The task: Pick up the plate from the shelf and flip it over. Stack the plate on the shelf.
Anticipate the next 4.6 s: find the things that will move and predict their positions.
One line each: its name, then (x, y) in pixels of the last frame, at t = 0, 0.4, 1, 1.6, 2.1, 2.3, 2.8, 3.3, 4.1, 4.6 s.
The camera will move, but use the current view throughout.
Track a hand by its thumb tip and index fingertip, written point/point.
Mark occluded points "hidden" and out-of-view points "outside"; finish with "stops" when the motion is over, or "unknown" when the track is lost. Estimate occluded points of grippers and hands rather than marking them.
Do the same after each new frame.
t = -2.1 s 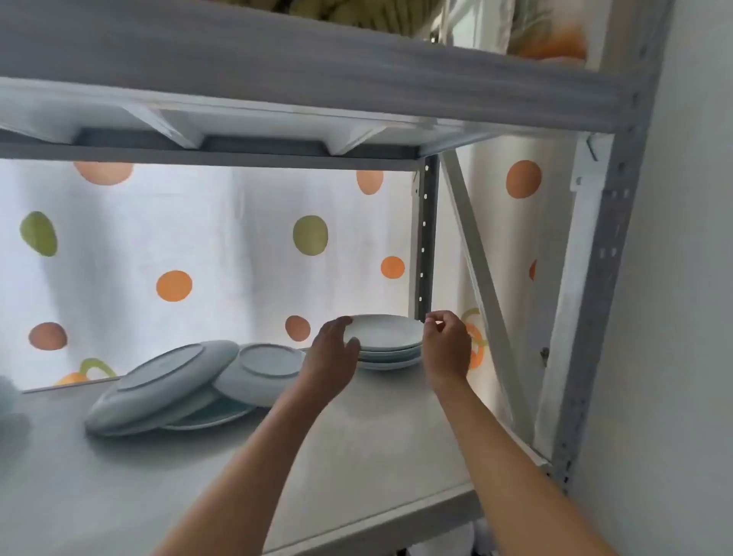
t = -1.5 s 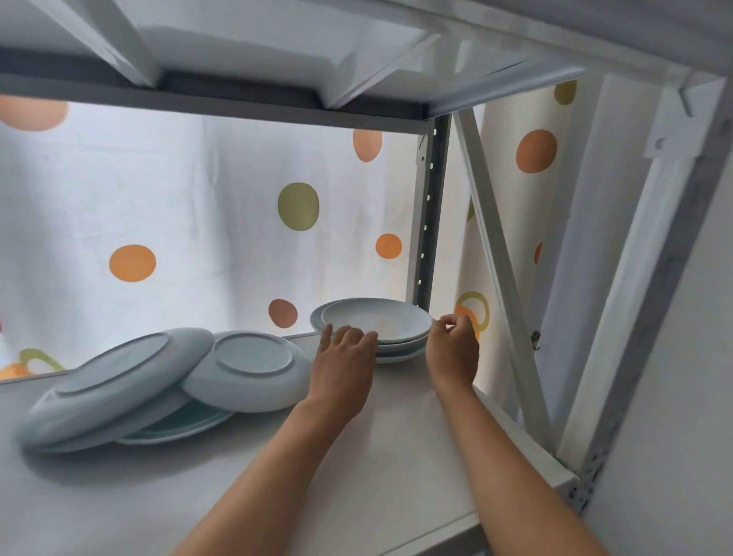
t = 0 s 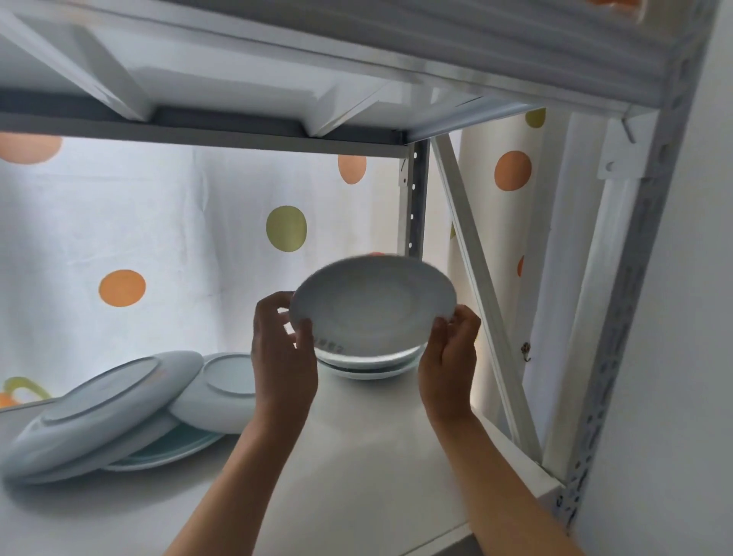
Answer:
pale blue plate: (373, 305) (376, 335) (385, 336) (405, 449) (387, 455) (382, 456) (391, 461) stops
pale blue plate: (369, 358) (369, 358) (369, 358) (369, 358) (369, 358) (369, 358) (369, 358) (375, 351) (366, 331) (359, 298)
left hand: (300, 318)/(294, 299) (295, 341)/(301, 320) (315, 318)/(306, 287) (338, 406)/(315, 418) (325, 417)/(302, 431) (330, 386)/(304, 422) (342, 356)/(346, 342) (326, 357)/(337, 358) (283, 321)/(298, 332) (280, 319)/(277, 303)
right hand: (442, 315)/(447, 305) (417, 328)/(447, 309) (461, 328)/(458, 302) (481, 406)/(470, 403) (460, 427)/(450, 434) (454, 423)/(449, 443) (427, 333)/(428, 348) (412, 343)/(418, 349) (414, 325)/(413, 327) (414, 318)/(422, 305)

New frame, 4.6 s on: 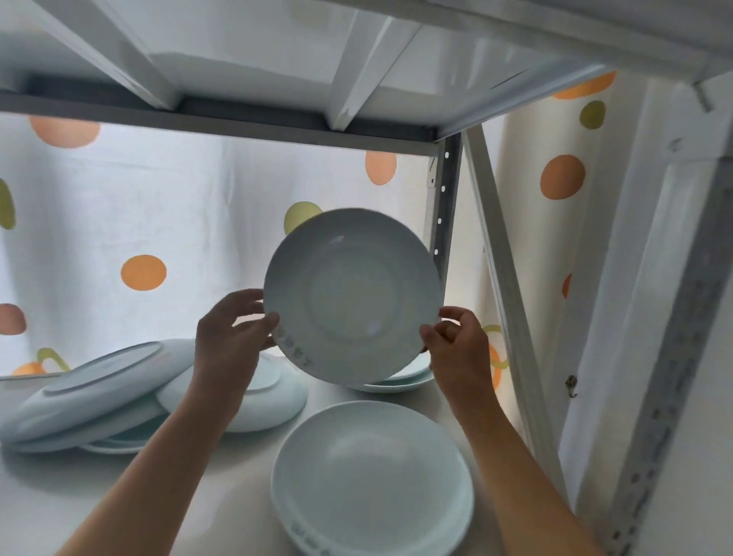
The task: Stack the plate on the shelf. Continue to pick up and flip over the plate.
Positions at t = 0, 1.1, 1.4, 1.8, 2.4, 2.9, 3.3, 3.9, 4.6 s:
pale blue plate: (353, 296) (355, 295) (355, 320) (328, 342) (155, 483) outside outside stops
pale blue plate: (407, 370) (407, 370) (407, 370) (407, 370) (407, 370) (407, 370) (407, 370) (407, 370) (385, 358)
left hand: (276, 314)/(273, 296) (270, 308)/(252, 317) (276, 310)/(267, 320) (223, 333)/(210, 350) outside outside outside (252, 362)/(256, 371) (373, 380)/(350, 399)
right hand: (426, 328)/(436, 314) (423, 322)/(438, 323) (432, 333)/(426, 341) (426, 342)/(424, 367) (267, 457)/(286, 487) (235, 537)/(251, 539) (237, 468)/(257, 490) (402, 348)/(401, 365) (444, 370)/(435, 378)

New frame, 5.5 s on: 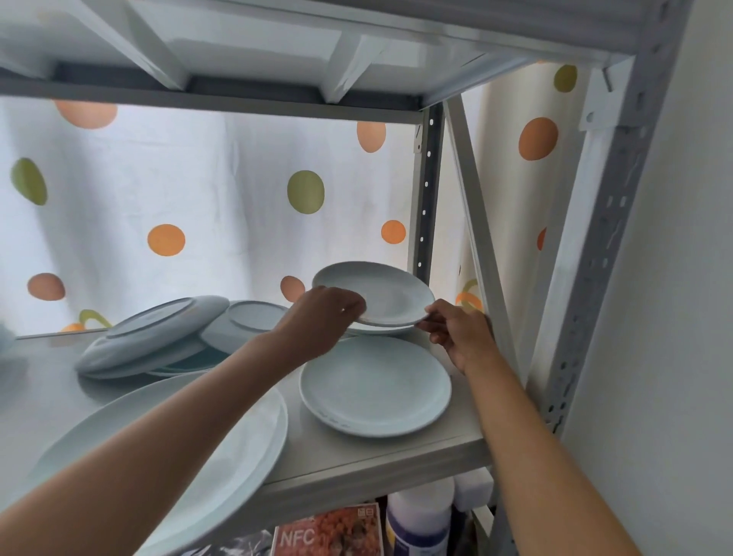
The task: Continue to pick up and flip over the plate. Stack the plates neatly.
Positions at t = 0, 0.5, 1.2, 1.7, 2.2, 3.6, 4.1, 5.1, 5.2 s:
pale blue plate: (373, 293) (350, 302) (348, 299) (361, 296) (381, 379) (380, 393) stops
pale blue plate: (378, 329) (378, 329) (378, 329) (378, 329) (378, 329) (381, 308) (374, 278) (213, 286) (202, 278)
left hand: (357, 304)/(349, 321) (290, 289)/(279, 277) (239, 271)/(255, 268) (292, 284)/(289, 254) (311, 374)/(295, 382) unknown
right hand: (426, 313)/(425, 314) (412, 313)/(408, 319) (434, 305)/(433, 298) (444, 306)/(437, 278) (454, 369)/(444, 378) (421, 319)/(424, 335) (423, 300)/(420, 304) (346, 263)/(334, 252) (334, 262)/(323, 251)

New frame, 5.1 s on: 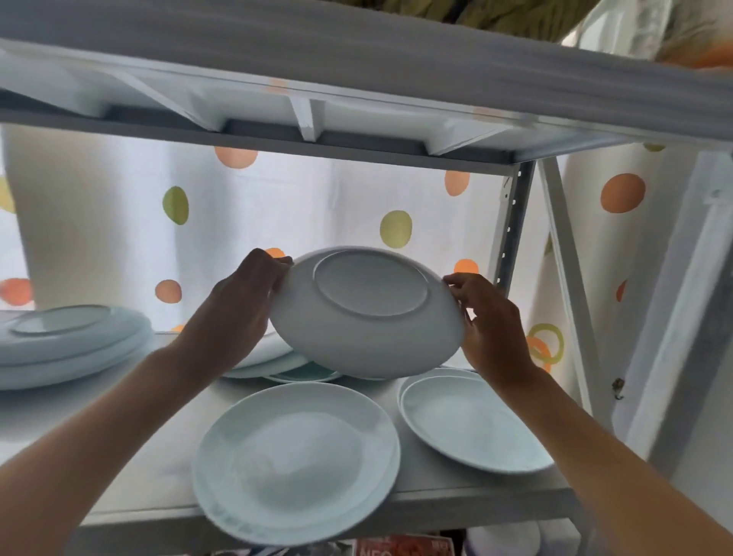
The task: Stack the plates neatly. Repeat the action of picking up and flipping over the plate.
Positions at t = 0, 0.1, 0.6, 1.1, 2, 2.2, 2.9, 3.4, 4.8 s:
pale blue plate: (366, 312) (362, 304) (307, 376) (267, 447) (267, 457) stops
pale blue plate: (446, 349) (446, 349) (446, 349) (446, 349) (446, 349) (446, 349) (459, 346) (464, 290) (461, 380)
left hand: (263, 290)/(287, 276) (258, 288)/(272, 281) (216, 345)/(193, 374) (163, 424)/(130, 452) (341, 307)/(338, 305) (386, 307)/(386, 306) (410, 341)/(410, 344) (407, 283)/(399, 294) (404, 381)/(393, 389)
right hand: (459, 301)/(450, 290) (448, 299)/(442, 289) (378, 341)/(363, 328) (332, 412)/(336, 406) (424, 349)/(432, 362) (476, 341)/(478, 352) (498, 364)/(500, 363) (506, 312)/(507, 305) (522, 385)/(511, 379)

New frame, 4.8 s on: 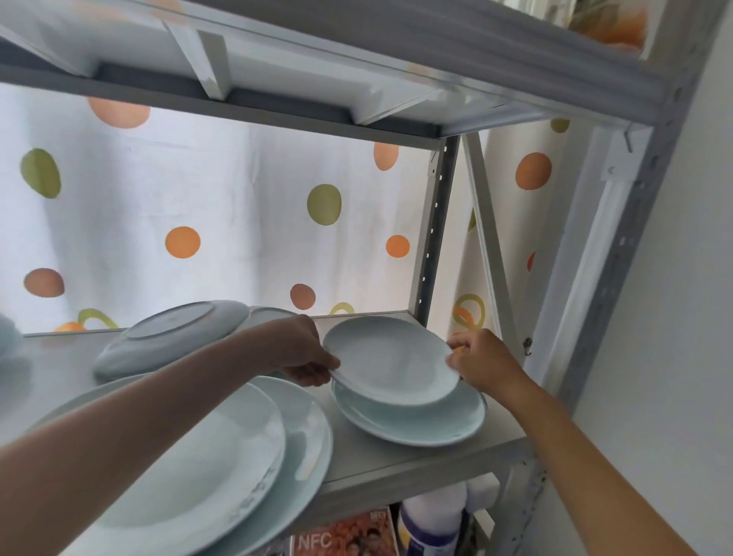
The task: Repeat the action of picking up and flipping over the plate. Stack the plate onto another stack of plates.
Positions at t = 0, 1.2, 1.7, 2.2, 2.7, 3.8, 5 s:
pale blue plate: (392, 360) (394, 377) stops
pale blue plate: (170, 335) (199, 323) (185, 320) (134, 260) (138, 245) (221, 362) (221, 446)
left hand: (337, 365)/(325, 374) (209, 351)/(179, 327) (158, 341)/(153, 332) (52, 260)/(64, 253) (23, 226)/(44, 237) (105, 364)/(92, 374) (190, 314)/(206, 323)
right hand: (450, 356)/(440, 352) (273, 315)/(288, 324) (234, 311)/(244, 325) (223, 295)/(224, 304) (233, 285)/(224, 282) (303, 333)/(307, 333) (264, 331)/(273, 322)

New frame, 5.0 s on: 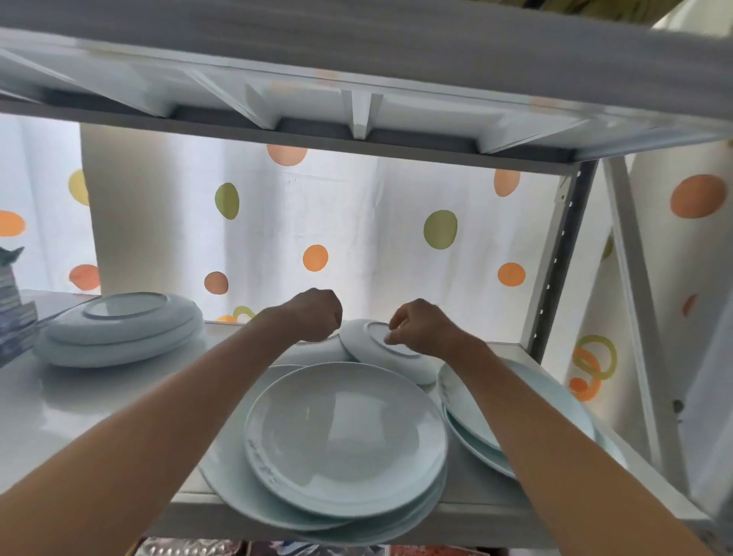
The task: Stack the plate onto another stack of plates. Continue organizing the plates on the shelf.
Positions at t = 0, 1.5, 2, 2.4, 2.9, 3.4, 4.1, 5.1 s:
pale blue plate: (384, 347) (451, 274) (489, 302) (525, 304) (536, 375) (537, 423) (516, 405) (516, 405)
pale blue plate: (315, 352) (315, 352) (315, 352) (315, 352) (315, 352) (315, 352) (315, 352) (295, 335)
left hand: (325, 320)/(335, 329) (385, 267)/(390, 254) (401, 273)/(416, 273) (434, 293)/(441, 288) (461, 360)/(447, 363) (463, 409)/(448, 400) (393, 330)/(393, 335) (265, 331)/(258, 332)
right hand: (383, 342)/(391, 336) (487, 294)/(484, 267) (551, 334)/(537, 310) (595, 325)/(580, 311) (598, 368)/(590, 377) (588, 411)/(593, 419) (470, 335)/(487, 349) (351, 335)/(364, 335)

